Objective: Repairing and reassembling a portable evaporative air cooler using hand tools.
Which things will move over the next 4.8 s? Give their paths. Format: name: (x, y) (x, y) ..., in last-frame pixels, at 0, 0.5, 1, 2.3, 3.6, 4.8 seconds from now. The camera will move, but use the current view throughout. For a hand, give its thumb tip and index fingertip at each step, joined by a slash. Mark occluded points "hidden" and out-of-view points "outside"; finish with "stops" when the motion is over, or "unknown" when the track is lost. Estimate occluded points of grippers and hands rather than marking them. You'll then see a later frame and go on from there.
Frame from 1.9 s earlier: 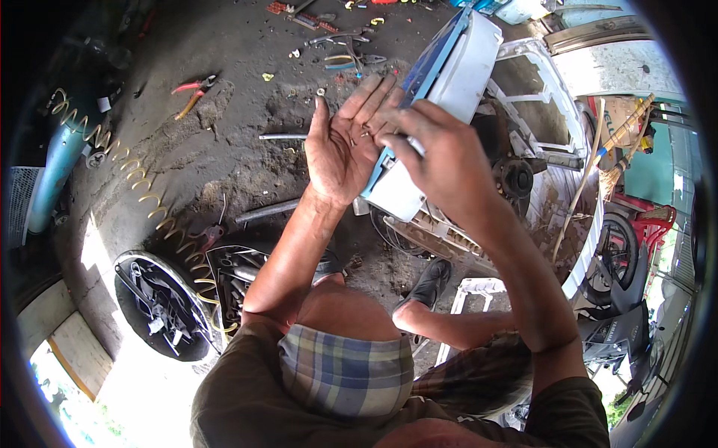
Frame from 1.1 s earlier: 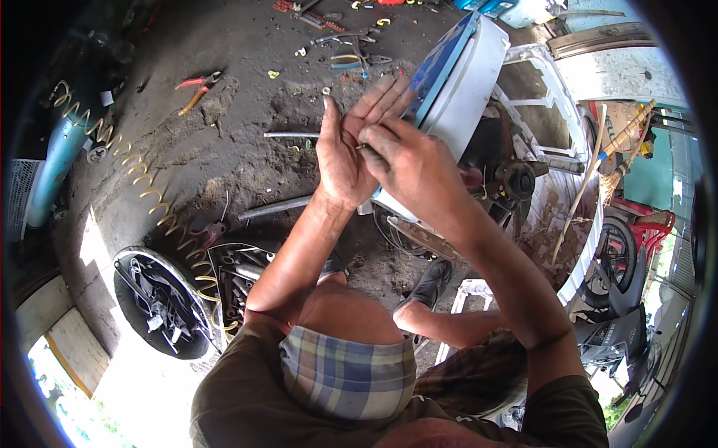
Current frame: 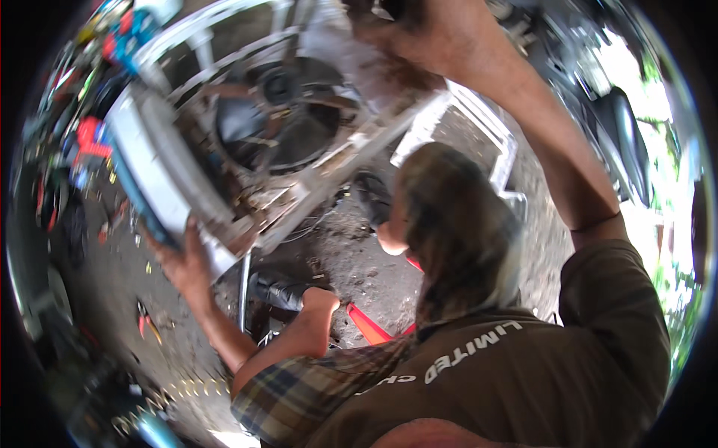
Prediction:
white and blue cooler top panel: (171, 179) (152, 194) (166, 183) (163, 187) (173, 177) (171, 195)
white plastic cooler side frame: (348, 168) (348, 168) (348, 168) (348, 168) (348, 168) (363, 171)
long metal screw: hidden hidden hidden (253, 137) (271, 141) hidden
left hand: (190, 218)/(143, 220) (151, 248)/(115, 237) (159, 223)/(137, 224) (198, 193)/(136, 223) (190, 198)/(149, 208) (169, 216)/(146, 228)
right hand: (377, 20)/(379, 4) (493, 164)/(499, 159) (510, 212)/(512, 212) (275, 159)/(289, 143) (319, 206)/(303, 175) (323, 239)/(320, 235)

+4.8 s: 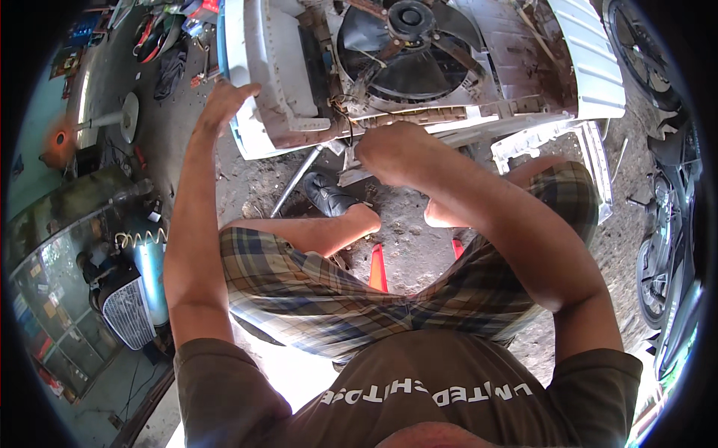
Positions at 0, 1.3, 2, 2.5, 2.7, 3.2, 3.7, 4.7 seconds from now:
white and blue cooler top panel: (269, 69) (270, 70) (278, 67) (278, 66) (285, 60) (281, 60) (287, 58) (277, 63)
white plastic cooler side frame: (460, 137) (445, 132) (442, 160) (443, 154) (448, 151) (447, 144) (449, 140) (444, 150)
left hand: (260, 86)/(236, 89) (264, 89)/(225, 84) (246, 93)/(224, 46) (249, 93)/(228, 47) (251, 90)/(232, 43) (255, 90)/(234, 42) (266, 86)/(231, 46) (252, 92)/(230, 49)
right hand: (385, 168)/(384, 164) (357, 176)/(359, 181) (304, 149)/(321, 149) (318, 131)/(323, 136) (318, 134)/(317, 141) (332, 119)/(334, 120) (331, 122)/(334, 128) (323, 123)/(329, 123)

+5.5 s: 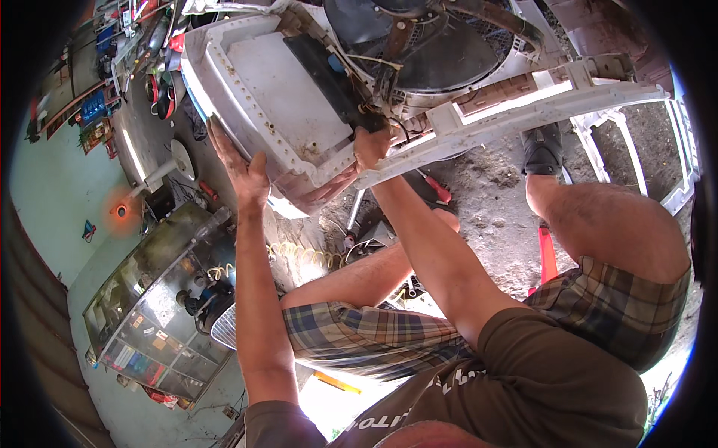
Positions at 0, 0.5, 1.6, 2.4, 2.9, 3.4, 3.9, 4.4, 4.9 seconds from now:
white plastic cooler side frame: (505, 119) (517, 140) (521, 154) (515, 133) (519, 131) (516, 132) (517, 130) (505, 127) (501, 143)
left hand: (264, 149)/(213, 120) (262, 152)/(214, 120) (259, 156)/(214, 121) (255, 156)/(211, 121) (256, 156)/(214, 118) (253, 159)/(210, 124) (255, 156)/(215, 118) (251, 159)/(211, 121) (251, 162)/(211, 122)
right hand: (361, 129)/(370, 118) (388, 126)/(371, 132) (369, 137)/(367, 129) (349, 130)/(355, 120) (352, 130)/(356, 118) (357, 130)/(364, 124) (350, 140)/(368, 111) (361, 176)/(368, 153) (362, 167)/(367, 152)

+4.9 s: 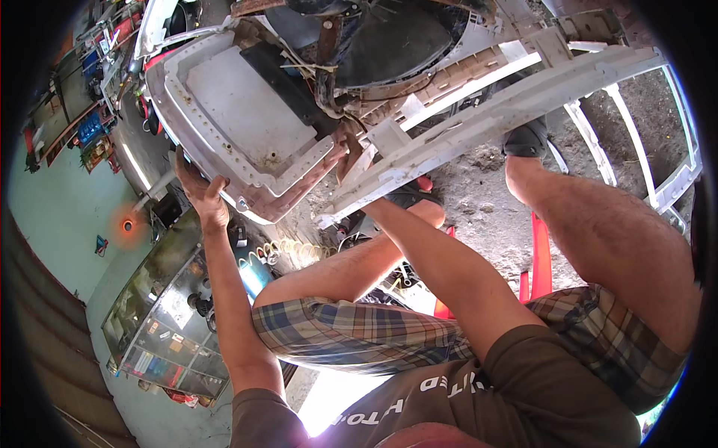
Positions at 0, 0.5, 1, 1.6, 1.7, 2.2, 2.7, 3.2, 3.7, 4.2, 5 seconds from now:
white and blue cooler top panel: (233, 118) (231, 121) (213, 141) (216, 138) (228, 128) (229, 133) (227, 141) (236, 119) (234, 119) (224, 132) (222, 135)
white plastic cooler side frame: (477, 123) (473, 125) (438, 128) (436, 123) (456, 121) (457, 117) (446, 128) (477, 121) (488, 121) (476, 130) (467, 131)
left hand: (216, 185)/(178, 153) (221, 181)/(181, 149) (210, 194)/(172, 165) (207, 190)/(169, 165) (210, 184)/(173, 159) (213, 185)/(175, 158) (216, 178)/(177, 152) (217, 177)/(181, 148) (214, 186)/(176, 159) stops
right hand: (334, 167)/(338, 151) (341, 142)/(347, 121) (322, 165)/(329, 144) (315, 168)/(317, 143) (320, 160)/(327, 134) (319, 150)/(324, 142) (329, 149)/(339, 125) (339, 146)/(343, 131) (327, 154)/(327, 133) stops

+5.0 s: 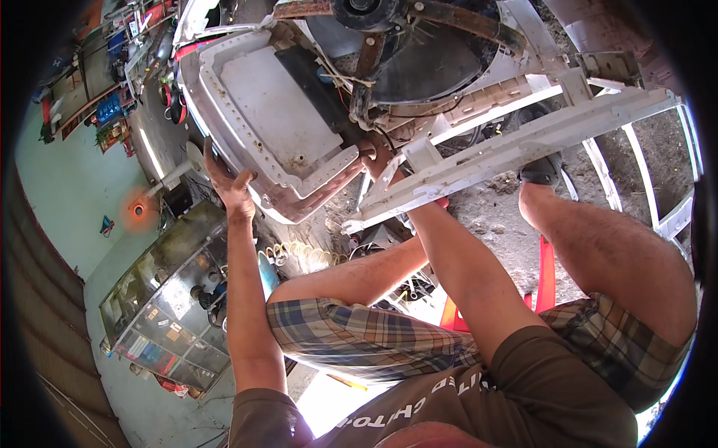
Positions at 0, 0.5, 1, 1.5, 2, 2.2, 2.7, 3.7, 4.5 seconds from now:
red-handled screwdriver: (442, 203) (442, 203) (442, 203) (442, 203) (442, 203) (439, 198) (433, 186) (370, 144) (303, 194)
white and blue cooler top panel: (265, 119) (272, 109) (263, 120) (270, 113) (281, 107) (276, 110) (273, 111) (274, 120) (277, 138)
white plastic cooler side frame: (505, 151) (504, 150) (504, 150) (515, 150) (526, 147) (514, 133) stops
left hand: (250, 169)/(212, 136) (251, 167)/(215, 131) (251, 167)/(215, 133) (252, 166)/(217, 131) (257, 157)/(221, 122) (255, 161)/(218, 127) (264, 154)/(222, 124) (260, 155)/(220, 127) (266, 139)/(218, 118)

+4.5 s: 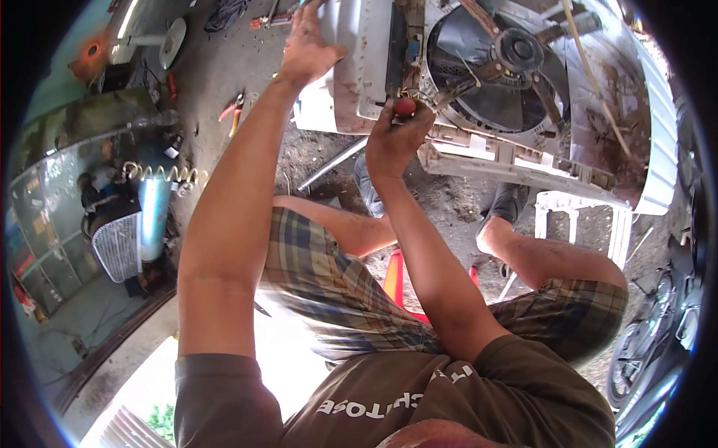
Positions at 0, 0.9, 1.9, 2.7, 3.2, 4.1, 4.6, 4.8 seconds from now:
red-handled screwdriver: (404, 108) (443, 136) (440, 123) (438, 127) (428, 131) (434, 131) (434, 126) (431, 127)
white and blue cooler top panel: (350, 54) (345, 65) (365, 55) (355, 67) (342, 88) (348, 86) (356, 72) (355, 69)
left hand: (337, 46)/outside (349, 38)/outside (335, 50)/outside (338, 53)/outside (355, 43)/outside (357, 42)/outside (349, 49)/outside (343, 52)/outside
right hand: (389, 104)/(407, 103) (454, 136)/(464, 133) (440, 141)/(442, 138) (435, 140)/(444, 141) (442, 134)/(449, 134) (450, 142)/(449, 133) (436, 138)/(445, 136) (436, 138)/(440, 135)

